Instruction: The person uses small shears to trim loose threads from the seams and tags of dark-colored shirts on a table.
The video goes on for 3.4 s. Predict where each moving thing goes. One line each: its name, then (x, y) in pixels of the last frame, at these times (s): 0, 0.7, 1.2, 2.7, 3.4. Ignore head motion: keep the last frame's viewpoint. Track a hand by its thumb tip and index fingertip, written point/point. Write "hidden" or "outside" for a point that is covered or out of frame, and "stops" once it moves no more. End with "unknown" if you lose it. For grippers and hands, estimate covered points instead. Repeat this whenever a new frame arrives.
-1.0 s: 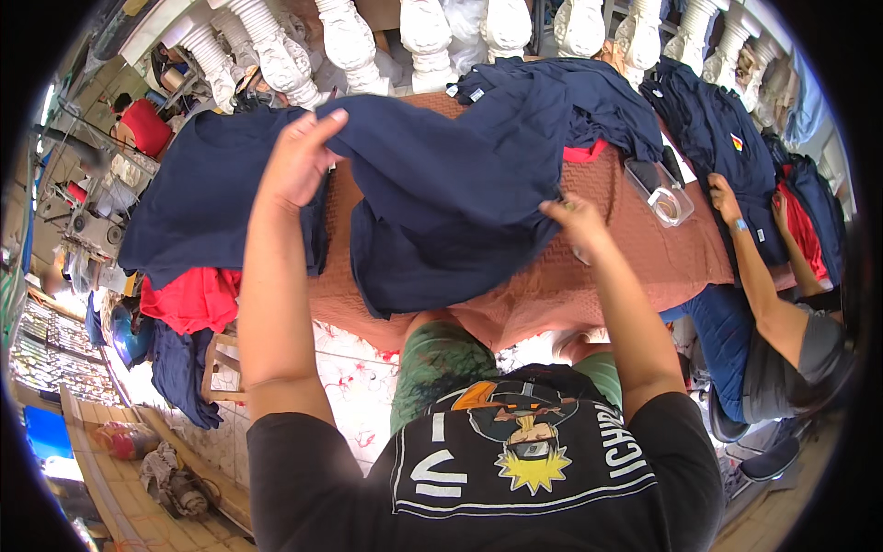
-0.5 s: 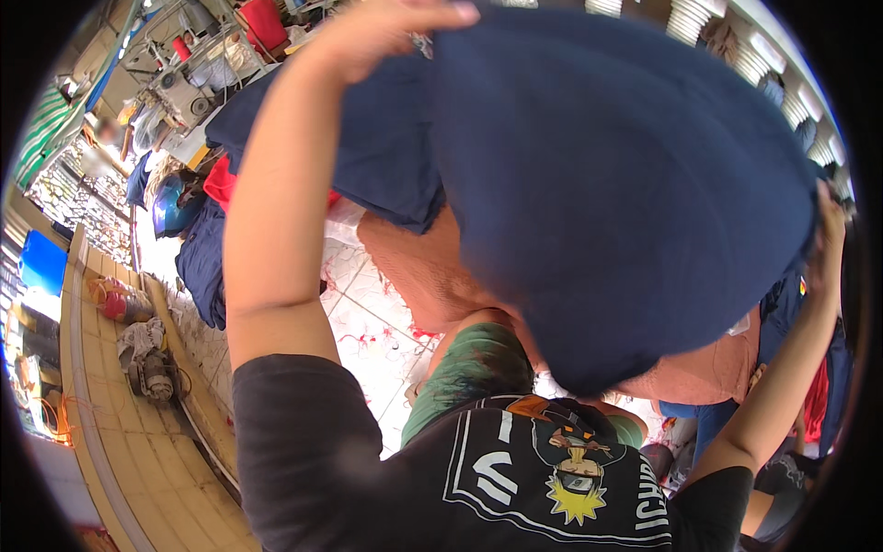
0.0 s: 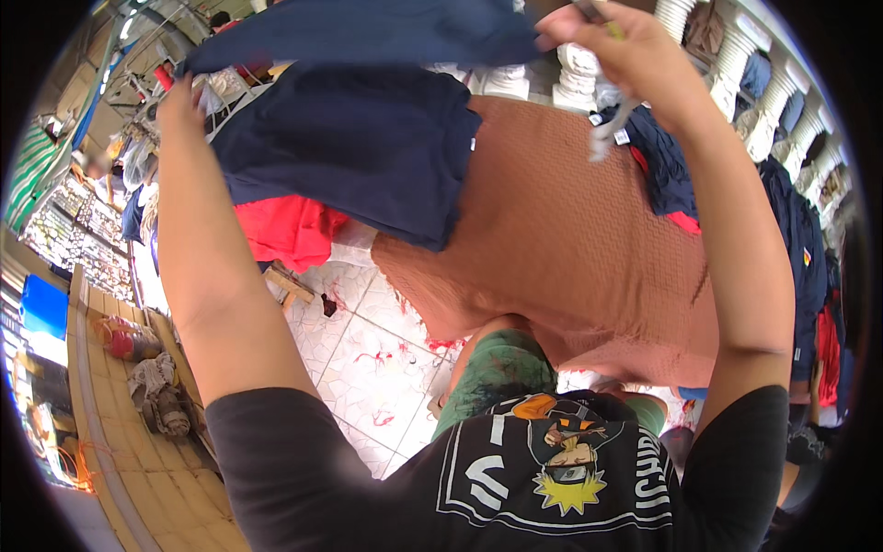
navy blue shirt: (379, 33) (387, 128) stops
navy blue shirt: (665, 166) (759, 193) (751, 186) (683, 283) (657, 287)
small thread shears: (596, 17) (692, 312) (687, 309) (757, 332) (760, 357)
left hand: (187, 67)/(178, 65) (670, 152)/(658, 145) (660, 74)/(650, 78) (708, 233)/(704, 210) (651, 382)/(646, 382)
right hand: (566, 26)/(563, 31) (685, 303)/(687, 301) (684, 306)/(685, 300) (748, 317)/(749, 317) (749, 346)/(749, 336)

